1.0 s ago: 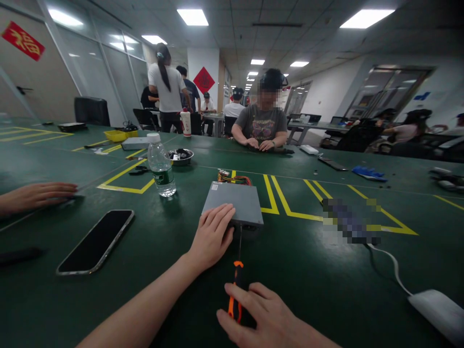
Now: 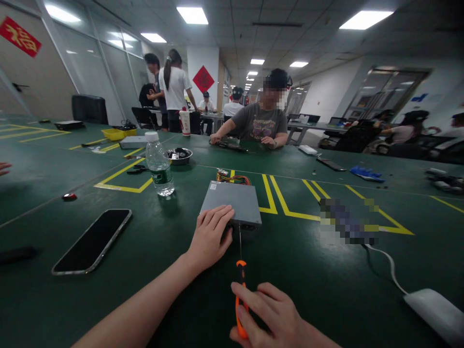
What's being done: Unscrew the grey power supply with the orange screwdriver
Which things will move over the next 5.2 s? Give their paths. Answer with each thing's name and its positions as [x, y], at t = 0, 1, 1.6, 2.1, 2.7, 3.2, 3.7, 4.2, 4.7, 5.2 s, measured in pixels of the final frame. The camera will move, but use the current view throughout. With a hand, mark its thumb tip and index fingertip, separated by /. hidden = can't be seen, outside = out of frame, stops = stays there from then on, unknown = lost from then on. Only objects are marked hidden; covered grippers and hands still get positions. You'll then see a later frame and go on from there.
right hand: [236, 326]/[238, 318] [241, 328]/[242, 319] [237, 335]/[234, 313] [238, 335]/[233, 310] [241, 328]/[229, 309] [238, 323]/[233, 310] [244, 304]/[233, 303] [236, 338]/[234, 308] [230, 338]/[224, 308] [234, 331]/[231, 312]

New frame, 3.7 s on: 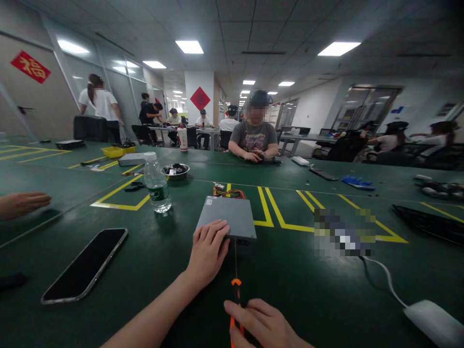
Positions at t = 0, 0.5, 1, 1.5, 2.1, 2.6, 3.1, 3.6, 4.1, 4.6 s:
right hand: [240, 325]/[229, 324] outside/[229, 329] outside/[219, 330] outside/[226, 334] outside/[235, 333] outside/[236, 336] [238, 347]/[231, 333] outside/[230, 330] outside/[235, 337] outside/[227, 331]

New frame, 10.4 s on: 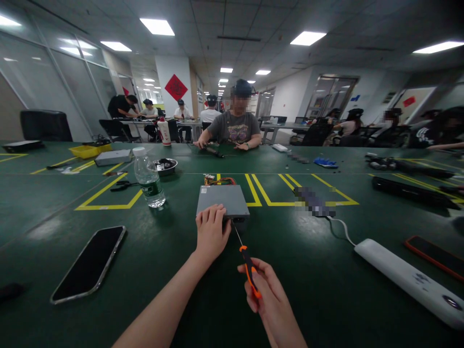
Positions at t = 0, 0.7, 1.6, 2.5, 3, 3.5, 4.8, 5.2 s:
orange and black screwdriver: [246, 257] [255, 261] [262, 257] [260, 253] stops
right hand: [252, 265]/[248, 261] [262, 267]/[255, 270] [266, 263]/[263, 264] [259, 273]/[259, 259] [263, 275]/[262, 257] [261, 276]/[260, 256] [263, 277]/[262, 257] [265, 275]/[264, 257]

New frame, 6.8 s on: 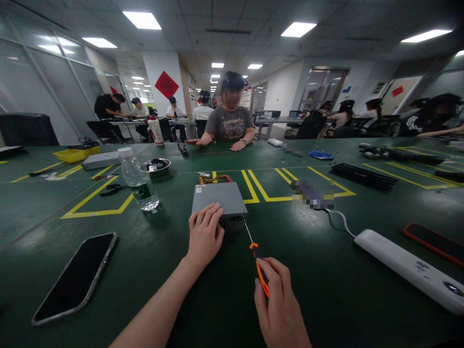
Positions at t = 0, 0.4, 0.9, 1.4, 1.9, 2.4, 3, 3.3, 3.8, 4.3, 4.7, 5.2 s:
orange and black screwdriver: [255, 253] [259, 251] [261, 252] [263, 250] [262, 252] [260, 252] [249, 254] [248, 252] [245, 253] [236, 255] [231, 259] [238, 259]
right hand: [258, 281]/[257, 259] [262, 276]/[261, 257] [266, 274]/[265, 258] [271, 271]/[268, 256] [265, 270]/[267, 260] [260, 271]/[263, 255] [255, 272]/[253, 256] [254, 267]/[252, 254] [248, 271]/[243, 258] [240, 285]/[221, 273] [235, 309]/[223, 285] [245, 307]/[233, 288]

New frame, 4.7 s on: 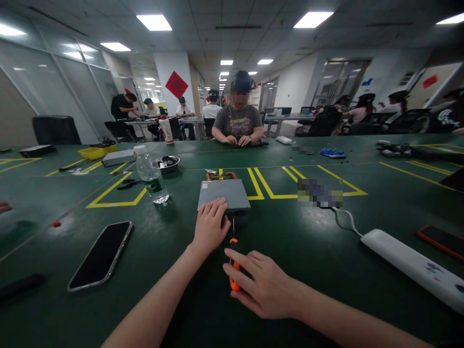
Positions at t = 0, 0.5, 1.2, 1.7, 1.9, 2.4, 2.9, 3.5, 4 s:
right hand: [236, 291]/[226, 270] [245, 291]/[235, 274] [246, 288]/[236, 271] [245, 287]/[237, 271] [244, 290]/[242, 272] [242, 290]/[240, 273] [243, 296]/[233, 266] [242, 287]/[235, 272] [242, 286]/[242, 276]

